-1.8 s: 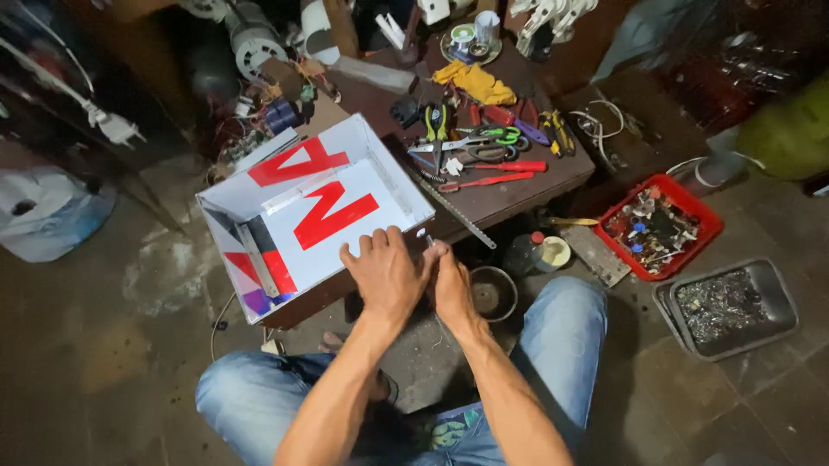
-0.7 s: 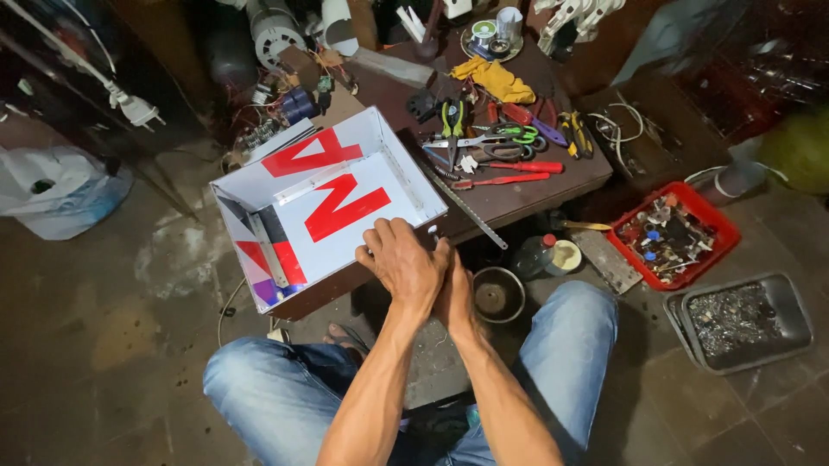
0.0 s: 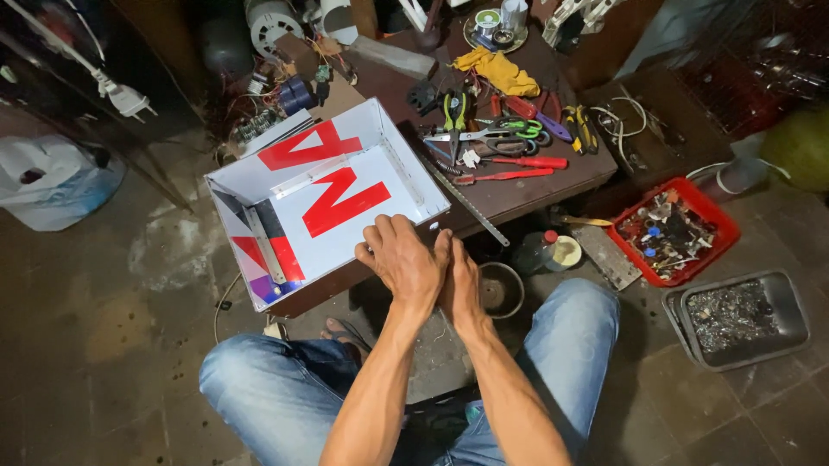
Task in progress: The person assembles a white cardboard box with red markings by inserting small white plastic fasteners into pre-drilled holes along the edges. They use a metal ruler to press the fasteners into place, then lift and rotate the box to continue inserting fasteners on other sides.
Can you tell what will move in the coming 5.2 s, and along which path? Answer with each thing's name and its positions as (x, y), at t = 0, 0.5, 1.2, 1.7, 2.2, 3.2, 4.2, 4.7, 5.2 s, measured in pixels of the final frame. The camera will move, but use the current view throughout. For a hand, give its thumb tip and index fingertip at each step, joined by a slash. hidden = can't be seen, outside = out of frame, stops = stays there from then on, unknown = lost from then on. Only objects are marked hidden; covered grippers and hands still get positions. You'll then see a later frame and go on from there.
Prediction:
left hand: (445, 240)/(412, 238) (443, 238)/(412, 235) (440, 247)/(412, 237) (436, 244)/(412, 237) (427, 244)/(411, 235) (407, 238)/(411, 237) (412, 234)/(408, 236) (418, 234)/(410, 237) (409, 243)/(409, 236)
right hand: (454, 240)/(439, 239) (445, 239)/(430, 253) (438, 264)/(438, 253) (449, 253)/(442, 248) (451, 245)/(455, 230) (440, 234)/(442, 252) (441, 244)/(445, 243) (445, 241)/(449, 241) (443, 238)/(449, 254)

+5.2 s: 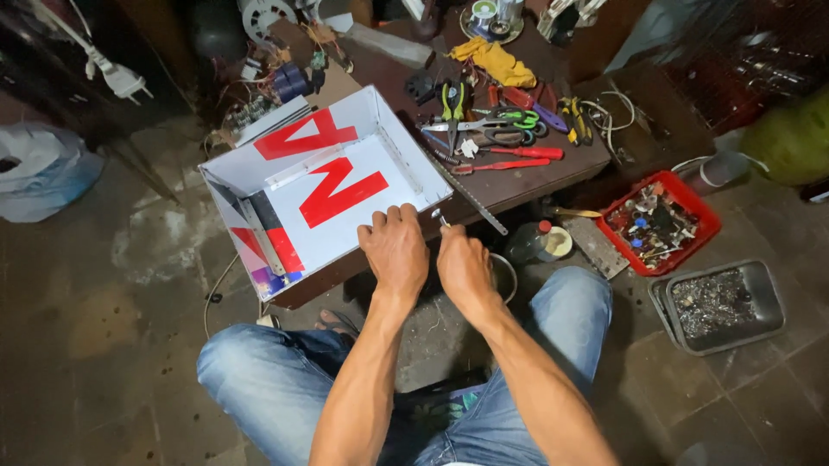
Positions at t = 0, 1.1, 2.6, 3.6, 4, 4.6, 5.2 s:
thin metal tool with pale handle: (451, 236) (444, 239) (450, 261) (453, 237) (454, 236) (456, 234) (458, 259)
right hand: (442, 229)/(447, 245) (443, 243)/(437, 224) (440, 231)/(436, 254) (450, 235)/(452, 237) (443, 237)/(453, 238) (445, 230)/(448, 245) (438, 226)/(435, 242)

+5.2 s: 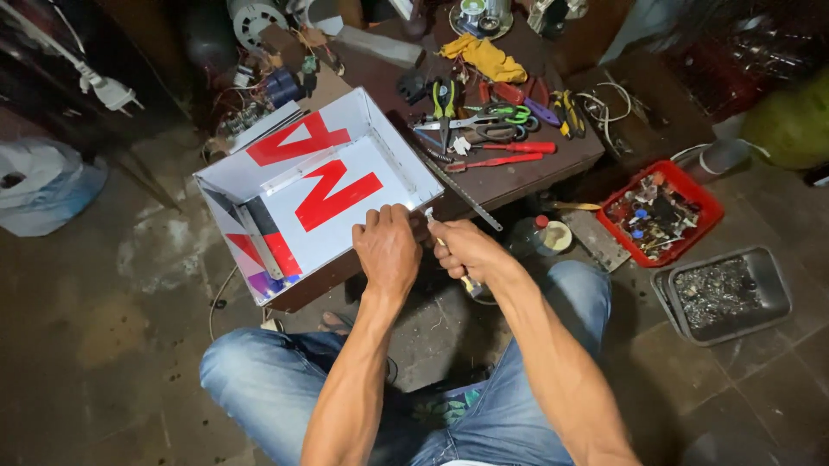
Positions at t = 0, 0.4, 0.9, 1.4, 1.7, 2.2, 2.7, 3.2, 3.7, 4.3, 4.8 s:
thin metal tool with pale handle: (452, 256) (450, 232) (446, 225) (445, 222) (447, 221) (448, 218) (451, 241) (453, 216) (451, 214) (449, 212) (457, 225)
left hand: (402, 233)/(402, 224) (384, 238)/(369, 239) (397, 222)/(378, 231) stops
right hand: (431, 224)/(428, 240) (443, 230)/(443, 225) (439, 226)/(438, 216) (445, 233)/(443, 205) (440, 221)/(440, 218) (442, 216)/(443, 230) (439, 213)/(430, 227) (444, 213)/(441, 208) (445, 215)/(445, 204) (444, 215)/(450, 222) (441, 206)/(443, 225)

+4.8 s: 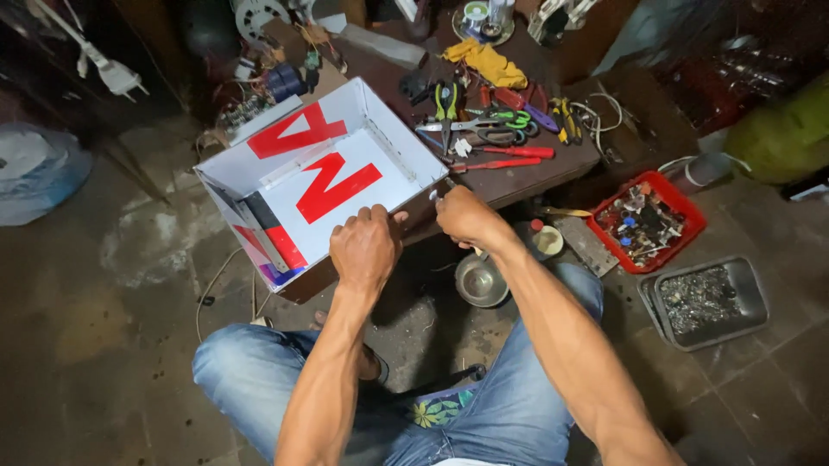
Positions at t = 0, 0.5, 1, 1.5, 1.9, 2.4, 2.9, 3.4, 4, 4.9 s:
thin metal tool with pale handle: (459, 224) (457, 207) (457, 208) (457, 209) (454, 212) (459, 217) (451, 225) (448, 222) (455, 219) (453, 242)
right hand: (443, 204)/(444, 224) (449, 207)/(448, 204) (450, 207)/(454, 214) (447, 208)/(458, 223) (442, 210)/(446, 221) (448, 215)/(445, 208) (440, 229)/(440, 219) (437, 224)/(441, 212) (447, 216)/(450, 221) (442, 209)/(435, 231)

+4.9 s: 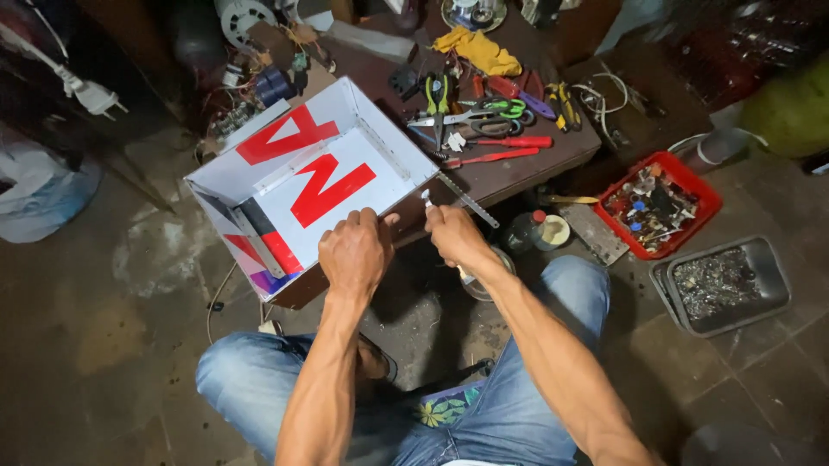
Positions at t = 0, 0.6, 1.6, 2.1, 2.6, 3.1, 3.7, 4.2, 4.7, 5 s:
thin metal tool with pale handle: (447, 239) (441, 222) (447, 214) (444, 229) (444, 215) (445, 211) (445, 206) (444, 213) (452, 235) (445, 214)
right hand: (433, 207)/(427, 230) (437, 216)/(431, 205) (442, 211)/(443, 215) (429, 209)/(435, 222) (436, 213)/(442, 221) (437, 207)/(439, 212) (439, 208)/(447, 221) (432, 206)/(442, 223) stops

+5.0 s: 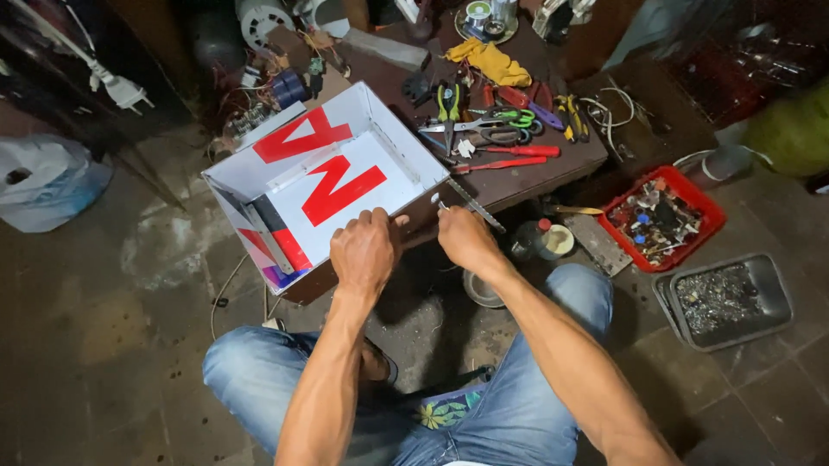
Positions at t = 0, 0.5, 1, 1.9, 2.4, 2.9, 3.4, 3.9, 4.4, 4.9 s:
thin metal tool with pale handle: (452, 217) (454, 214) (454, 212) (454, 208) (457, 210) (471, 234) (484, 256) (492, 280) (494, 275) (493, 145)
left hand: (392, 224)/(382, 229) (392, 223)/(382, 229) (395, 221)/(382, 229) (396, 226)/(383, 229) (399, 220)/(383, 228) (399, 220)/(382, 229) (403, 194)/(398, 204) (409, 202)/(425, 206) (419, 207)/(414, 207) (413, 187)/(413, 187)
right hand: (439, 212)/(443, 226) (443, 215)/(453, 222) (441, 211)/(447, 219) (452, 220)/(460, 234) (456, 210)/(452, 224) (439, 211)/(443, 215) (484, 260)/(476, 261) (488, 279)/(488, 297) (489, 273)/(487, 292) (501, 161)/(498, 140)

